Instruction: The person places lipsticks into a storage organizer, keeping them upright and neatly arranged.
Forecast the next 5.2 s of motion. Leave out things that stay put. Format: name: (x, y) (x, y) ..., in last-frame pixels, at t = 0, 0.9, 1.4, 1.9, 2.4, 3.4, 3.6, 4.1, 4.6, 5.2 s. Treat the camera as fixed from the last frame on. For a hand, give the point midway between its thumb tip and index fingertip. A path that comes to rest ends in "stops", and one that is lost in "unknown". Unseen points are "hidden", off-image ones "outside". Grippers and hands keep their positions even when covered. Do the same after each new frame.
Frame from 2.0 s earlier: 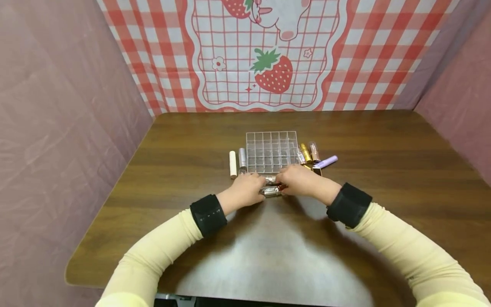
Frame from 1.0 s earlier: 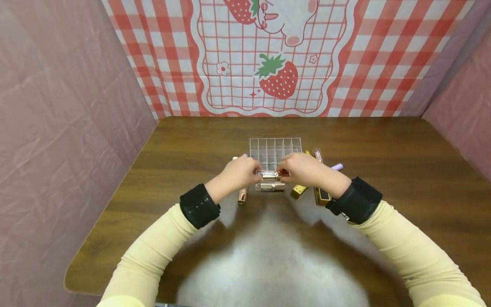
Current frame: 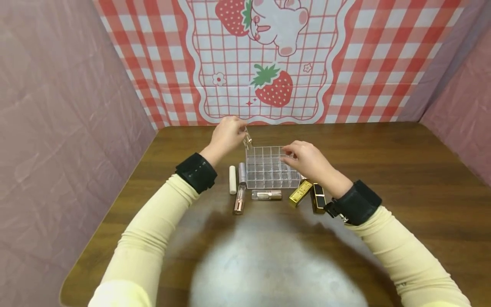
clear-capped rose-gold lipstick: (247, 139) (251, 143) (250, 145) (250, 148) stops
clear-capped rose-gold lipstick: (267, 195) (267, 195) (267, 195) (267, 195) (267, 195) (267, 195) (267, 195) (263, 196) (264, 195) (268, 158)
left hand: (250, 130) (258, 134) (258, 136) (257, 141) (257, 145) (262, 176) (259, 177) (253, 178) (251, 177) (253, 164)
right hand: (285, 156) (292, 158) (292, 160) (293, 162) (293, 164) (280, 189) (280, 195) (280, 198) (282, 195) (284, 162)

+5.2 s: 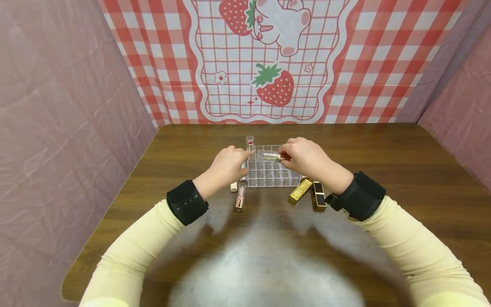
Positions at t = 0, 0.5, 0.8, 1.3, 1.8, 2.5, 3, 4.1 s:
clear-capped rose-gold lipstick: (271, 156) (266, 148) (267, 147) (263, 137) (259, 139) (260, 147) stops
left hand: (256, 161) (265, 149) (267, 149) (260, 135) (265, 131) (266, 140) (267, 143) (248, 147)
right hand: (286, 160) (284, 149) (283, 149) (291, 142) (295, 146) (301, 149) (306, 151) (325, 169)

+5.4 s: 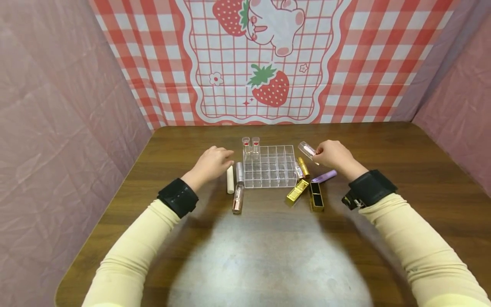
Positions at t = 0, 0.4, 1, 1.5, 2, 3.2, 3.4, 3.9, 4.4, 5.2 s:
clear-capped rose-gold lipstick: (309, 152) (289, 150) (267, 168) (262, 170) (259, 172) (266, 146) stops
left hand: (239, 157) (246, 156) (262, 165) (262, 172) (261, 165) (269, 141) (269, 143) (269, 144) (268, 132) (253, 139)
right hand: (321, 160) (302, 156) (281, 170) (277, 173) (284, 170) (298, 169) (301, 169) (313, 166) (332, 162) (336, 175)

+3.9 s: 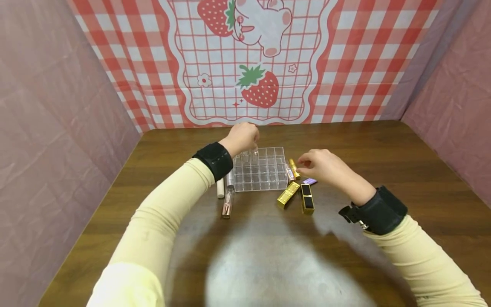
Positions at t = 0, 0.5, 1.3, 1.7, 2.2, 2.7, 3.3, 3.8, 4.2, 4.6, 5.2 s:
lavender lipstick tube: (310, 182) (310, 182) (313, 180) (313, 178) (303, 166) (275, 150) (261, 143) (261, 150) stops
left hand: (258, 146) (257, 134) (241, 141) (240, 142) (241, 145) (231, 156) (215, 165) (214, 167) (214, 168) (218, 167) (226, 174)
right hand: (302, 168) (322, 163) (326, 176) (327, 175) (319, 162) (285, 142) (265, 135) (262, 141) (260, 136) (269, 136) (287, 141)

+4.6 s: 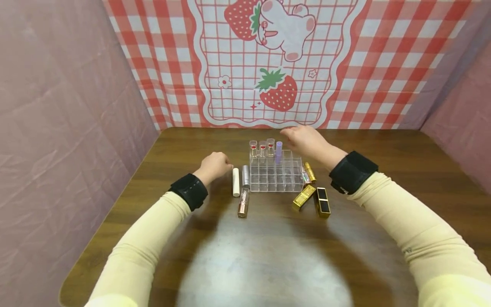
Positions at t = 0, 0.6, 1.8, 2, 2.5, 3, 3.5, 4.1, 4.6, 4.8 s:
cream lipstick tube: (236, 182) (238, 184) (232, 163) (238, 163) (271, 156) (291, 150) (292, 148) (292, 152) (293, 156) (293, 156)
left hand: (235, 167) (243, 174) (236, 153) (243, 151) (278, 147) (297, 140) (300, 138) (301, 142) (300, 148) (300, 148)
right hand: (288, 139) (307, 144) (313, 148) (314, 148) (319, 159) (329, 163) (333, 165) (335, 167) stops

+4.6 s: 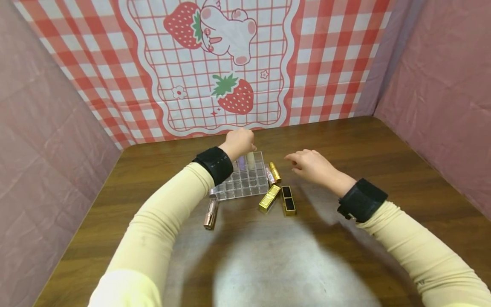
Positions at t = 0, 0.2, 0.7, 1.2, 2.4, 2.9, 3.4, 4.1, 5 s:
black square lipstick with gold trim: (288, 200) (288, 200) (288, 200) (288, 200) (286, 184) (266, 167) (247, 171) (243, 171) (240, 156)
left hand: (257, 149) (257, 149) (254, 142) (219, 142) (202, 171) (224, 166) (241, 167) (238, 170) (247, 147)
right hand: (293, 164) (294, 165) (293, 164) (291, 172) (299, 192) (280, 173) (261, 177) (260, 176) (283, 177)

